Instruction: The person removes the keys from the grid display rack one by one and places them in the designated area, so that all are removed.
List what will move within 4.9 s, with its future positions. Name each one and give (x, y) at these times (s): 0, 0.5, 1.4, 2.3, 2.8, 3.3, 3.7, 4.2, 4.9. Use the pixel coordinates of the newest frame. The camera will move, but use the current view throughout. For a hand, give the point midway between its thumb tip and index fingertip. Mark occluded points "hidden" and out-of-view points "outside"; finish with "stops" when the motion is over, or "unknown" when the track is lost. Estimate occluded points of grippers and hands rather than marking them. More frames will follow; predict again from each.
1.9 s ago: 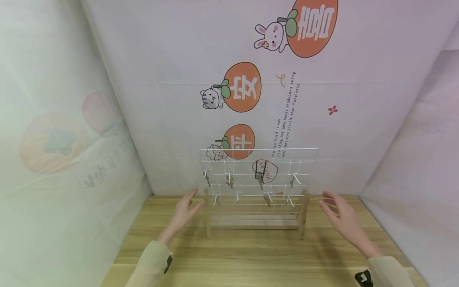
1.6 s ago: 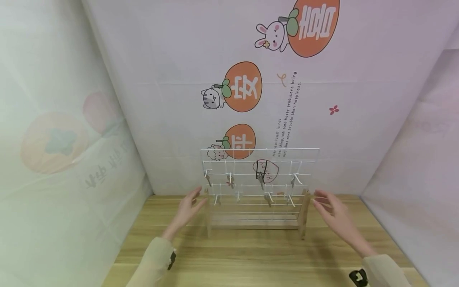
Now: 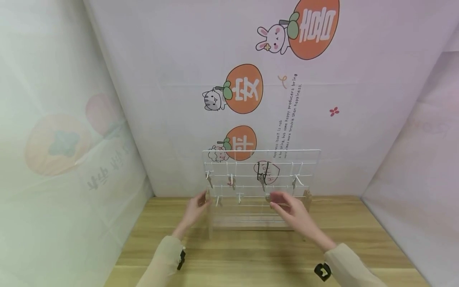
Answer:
right hand: (275, 200) (258, 202) (226, 196) (216, 184) (213, 179) stops

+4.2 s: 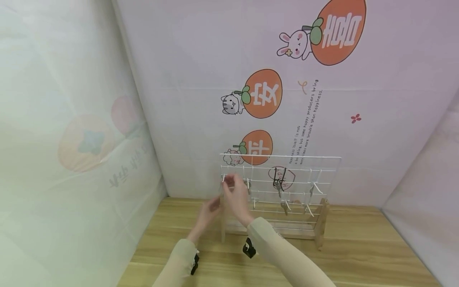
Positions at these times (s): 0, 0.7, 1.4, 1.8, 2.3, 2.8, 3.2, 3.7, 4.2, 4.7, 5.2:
silver key on a ring: (223, 184) (222, 185) (223, 188) (222, 190) (222, 193) (222, 197) (225, 202) (232, 214) (237, 230) (240, 243) (238, 249)
right hand: (227, 180) (227, 180) (229, 181) (228, 182) (228, 184) (230, 189) (235, 196) (241, 208) (245, 225) (249, 237) (247, 244)

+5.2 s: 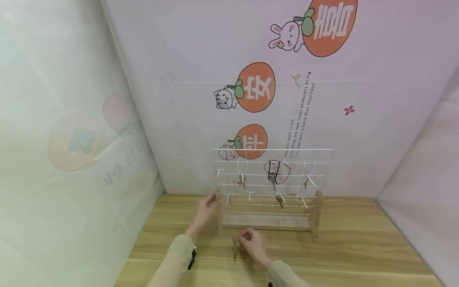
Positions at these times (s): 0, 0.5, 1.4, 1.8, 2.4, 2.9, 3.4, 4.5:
right hand: (243, 238) (241, 240) (241, 244) (242, 244) (242, 244) (245, 242) (247, 237) (250, 218)

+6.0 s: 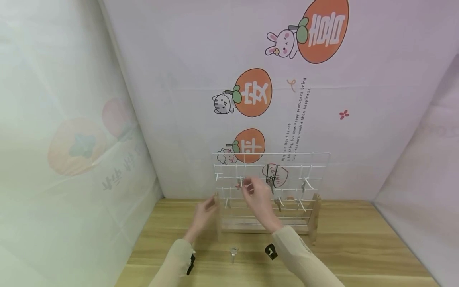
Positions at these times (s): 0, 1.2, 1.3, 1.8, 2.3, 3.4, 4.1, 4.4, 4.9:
silver key on a ring: (242, 185) (242, 185) (242, 185) (241, 187) (240, 191) (241, 204) (246, 224) (247, 232) (247, 241)
right hand: (247, 184) (245, 181) (245, 182) (246, 184) (246, 187) (249, 199) (254, 221) (255, 228) (255, 237)

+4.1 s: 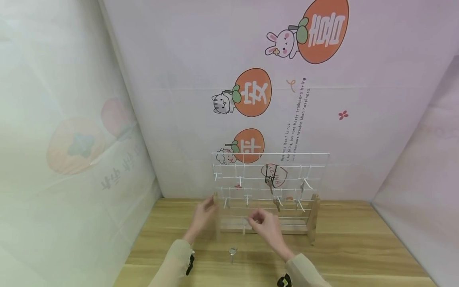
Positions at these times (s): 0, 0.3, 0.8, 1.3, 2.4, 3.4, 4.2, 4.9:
silver key on a ring: (245, 224) (246, 232) (246, 241) (245, 247) (244, 253) stops
right hand: (253, 220) (254, 228) (254, 237) (253, 243) (253, 248) (252, 250) (255, 249) (257, 240)

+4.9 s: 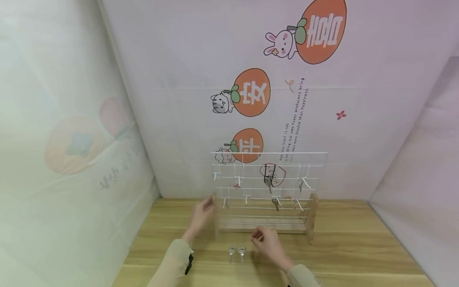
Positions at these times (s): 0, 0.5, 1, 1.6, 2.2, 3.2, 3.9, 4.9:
silver key on a ring: (269, 184) (269, 184) (269, 184) (269, 184) (269, 184) (270, 185) (270, 188) (272, 194)
right hand: (256, 239) (262, 227) (273, 212) (278, 193) (277, 184) (274, 182) (277, 184) (279, 190)

